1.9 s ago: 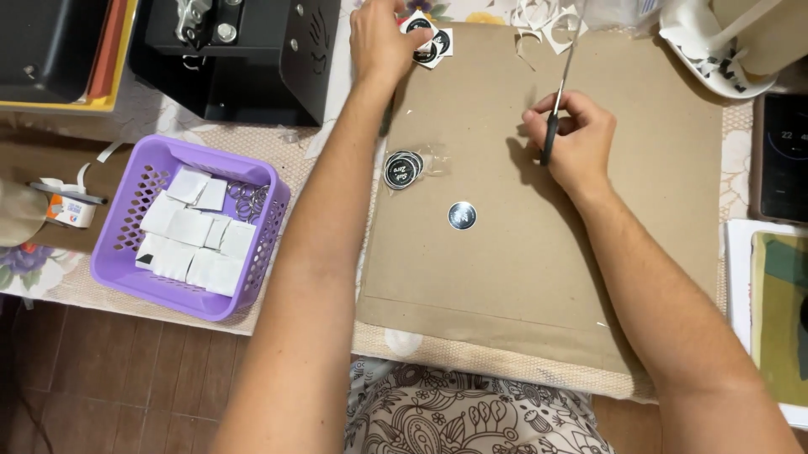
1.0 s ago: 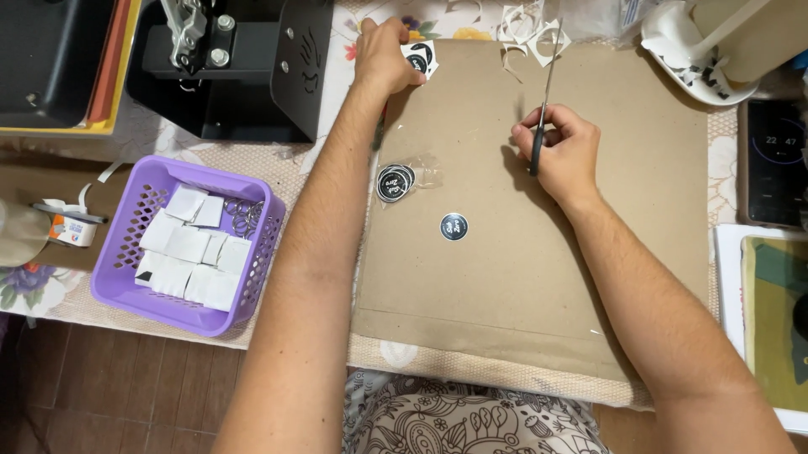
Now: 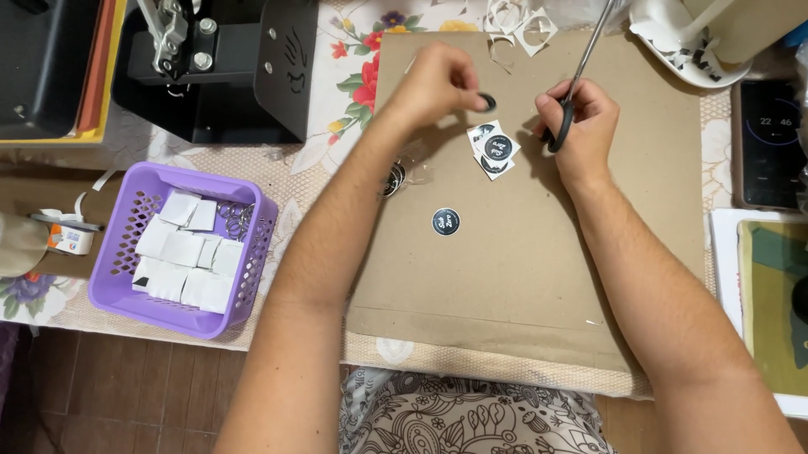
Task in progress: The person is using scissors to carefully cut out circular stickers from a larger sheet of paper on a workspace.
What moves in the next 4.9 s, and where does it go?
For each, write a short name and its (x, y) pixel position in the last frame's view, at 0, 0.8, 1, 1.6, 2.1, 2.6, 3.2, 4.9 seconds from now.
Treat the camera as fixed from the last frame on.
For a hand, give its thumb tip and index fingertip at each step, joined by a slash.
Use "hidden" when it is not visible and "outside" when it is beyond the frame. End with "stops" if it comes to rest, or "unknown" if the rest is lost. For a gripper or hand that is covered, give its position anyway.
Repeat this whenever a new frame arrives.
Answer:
black-handled scissors: (572, 91) (580, 80) (634, 71) (687, 84) (562, 125) (552, 129) (549, 125) (565, 123)
round black Sub Zero sticker on white paper: (485, 102) (516, 88) (551, 94) (566, 78) (511, 71) (504, 74) (503, 71) (537, 50)
left hand: (486, 107)/(472, 96) (517, 91)/(500, 89) (546, 102)/(525, 91) (572, 98)/(576, 97) (518, 71)/(512, 113) (511, 72)/(507, 109) (508, 70)/(511, 96) unknown
right hand: (538, 96)/(550, 102) (541, 90)/(552, 94) (604, 86)/(594, 78) (581, 99)/(630, 110) (492, 175)/(519, 169) (489, 172)/(514, 173) (484, 168)/(514, 178) (510, 160)/(531, 165)

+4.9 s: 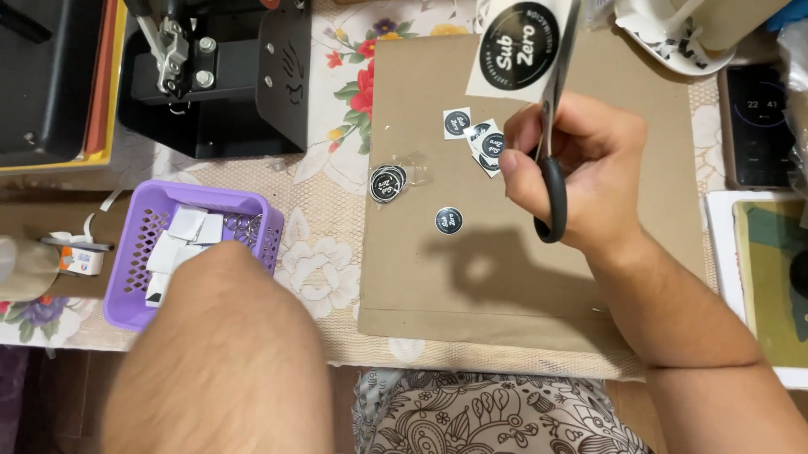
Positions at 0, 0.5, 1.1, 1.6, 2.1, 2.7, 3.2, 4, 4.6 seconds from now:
round black Sub Zero sticker on white paper: (519, 47) (518, 47) (537, 37) (509, 48) (495, 58) (510, 66) (510, 66) (498, 58) (483, 60)

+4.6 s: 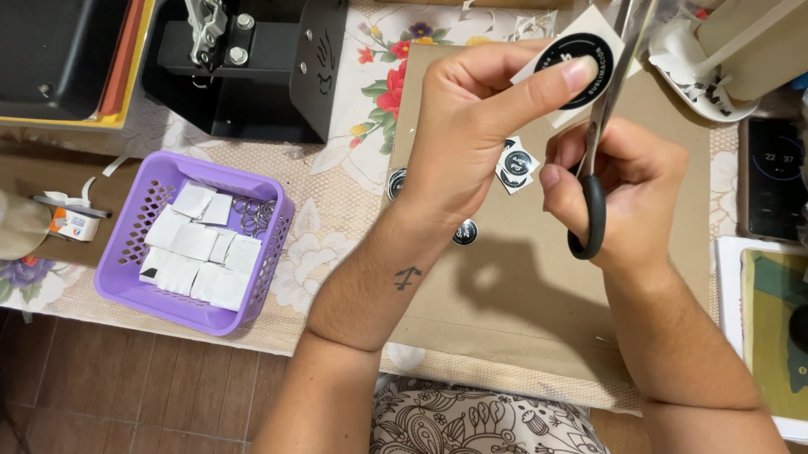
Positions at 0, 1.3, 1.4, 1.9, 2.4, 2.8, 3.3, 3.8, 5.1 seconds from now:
black-handled scissors: (596, 129) (610, 132) (610, 133) (605, 133) (602, 139) (603, 146) (608, 156) (615, 165) (586, 168)
round black Sub Zero sticker on white paper: (573, 71) (590, 91) (589, 92) (582, 88) (575, 88) (569, 95) (560, 103) (559, 118) (564, 95)
left hand: (584, 72)/(569, 107) (600, 86)/(603, 102) (601, 87)/(605, 99) (595, 81)/(599, 96) (591, 84)/(603, 72) (581, 90)/(587, 67) (573, 104)/(566, 101) (577, 116)/(569, 115) (590, 98)/(587, 110)
right hand: (542, 162)/(563, 174) (552, 166)/(569, 168) (552, 166)/(569, 168) (551, 167)/(571, 176) (554, 174)/(571, 175) (558, 187)/(577, 185) (572, 200)/(587, 200) (585, 210)/(602, 217) (537, 196)/(561, 206)

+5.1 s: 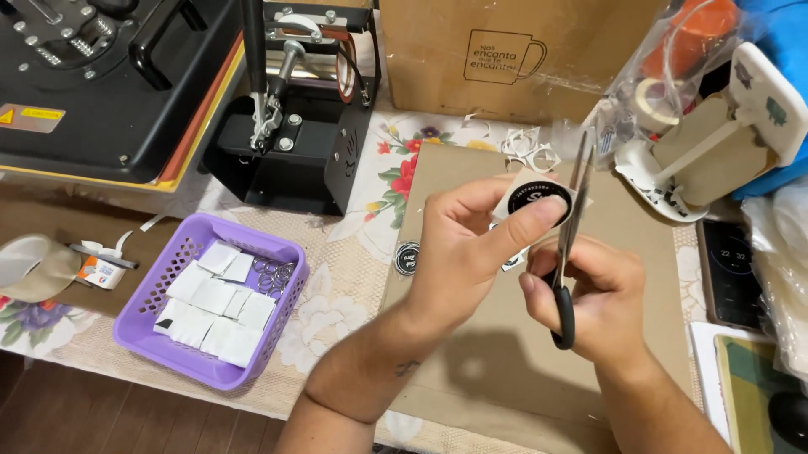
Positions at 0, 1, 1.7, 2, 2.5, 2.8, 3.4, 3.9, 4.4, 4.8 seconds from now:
black-handled scissors: (562, 255) (567, 255) (567, 257) (568, 257) (570, 255) (572, 256) (571, 257) (571, 257) (577, 256) (582, 261)
round black Sub Zero sticker on white paper: (539, 204) (548, 215) (547, 214) (548, 216) (552, 217) (553, 216) (548, 212) (543, 211) (541, 217) (535, 221)
left hand: (556, 208)/(555, 215) (562, 216)/(551, 244) (562, 215)/(548, 244) (564, 217)/(545, 250) (565, 218)/(564, 235) (567, 217)/(554, 249) (562, 217)/(552, 242) (557, 218)/(550, 227) (558, 222)/(538, 246) (551, 228)/(550, 221)
right hand: (525, 275)/(544, 284) (527, 271)/(548, 282) (527, 277)/(545, 283) (528, 277)/(546, 285) (529, 273)/(552, 284) (532, 272)/(551, 283) (536, 276)/(549, 280) (540, 282)/(552, 282) (558, 293)/(568, 295) (566, 300)/(580, 306)

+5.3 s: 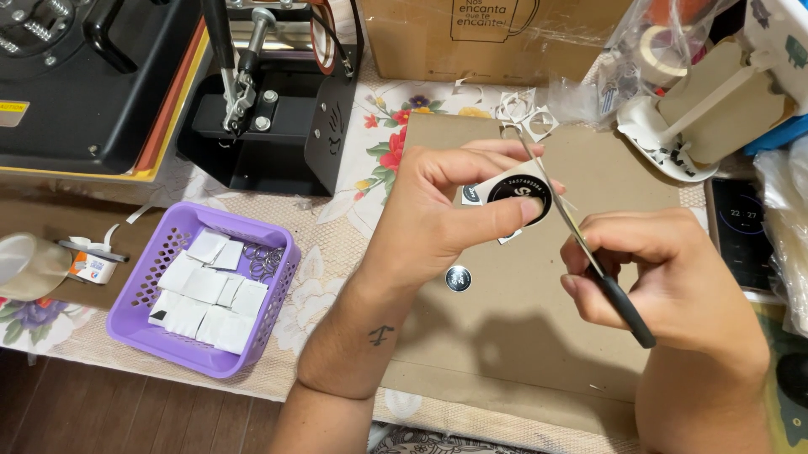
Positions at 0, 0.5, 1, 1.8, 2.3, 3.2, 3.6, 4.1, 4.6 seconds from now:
black-handled scissors: (582, 242) (590, 253) (594, 248) (556, 214) (568, 214) (577, 215) (572, 215) (570, 218) (574, 228)
round black Sub Zero sticker on white paper: (519, 201) (516, 208) (526, 194) (526, 149) (548, 173) (553, 178) (547, 175) (540, 176) (533, 185)
left hand: (538, 209)/(536, 208) (534, 219)/(529, 217) (542, 216)/(560, 189) (527, 169)/(530, 154) (548, 183)/(546, 182) (554, 186)/(554, 186) (549, 183)/(546, 186) (544, 184)/(540, 187) (537, 192)/(534, 189)
right hand: (571, 282)/(590, 290) (581, 288)/(606, 297) (572, 282)/(596, 288) (523, 237)/(533, 241) (527, 232)/(549, 246) (539, 237)/(553, 242) (535, 239)/(552, 243) (536, 245)/(548, 245) (541, 256)/(554, 255)

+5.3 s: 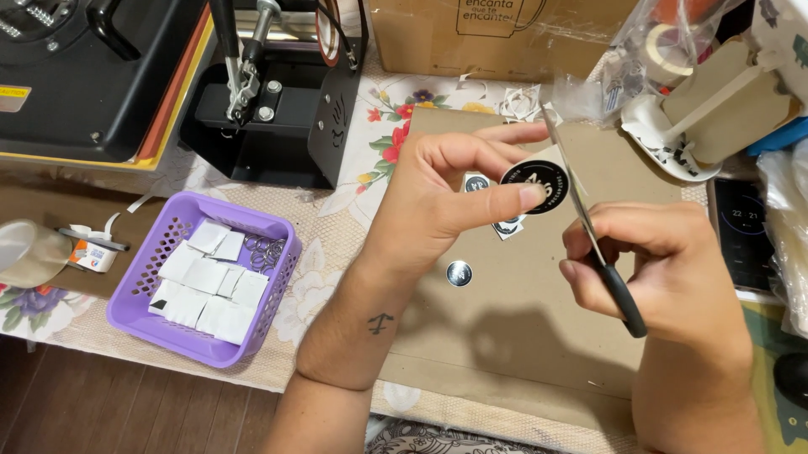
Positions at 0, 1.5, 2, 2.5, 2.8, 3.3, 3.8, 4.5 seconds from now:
black-handled scissors: (590, 231) (560, 212) (569, 209) stops
round black Sub Zero sticker on white paper: (534, 187) (537, 149) (548, 161) (549, 163) (544, 157) (536, 155) (535, 151) (534, 147)
left hand: (540, 196)/(527, 196) (537, 161)/(543, 153) (550, 170)/(550, 183) (552, 172)/(554, 178) (548, 167)/(549, 165) (541, 164)/(542, 157) (538, 160)/(540, 150) (534, 153)/(538, 141)
right hand: (564, 265)/(585, 271) (520, 230)/(533, 237) (526, 228)/(546, 238) (531, 230)/(550, 239) (534, 234)/(548, 237) (535, 237)/(545, 236) (537, 239)/(547, 238) (542, 241)/(551, 239)

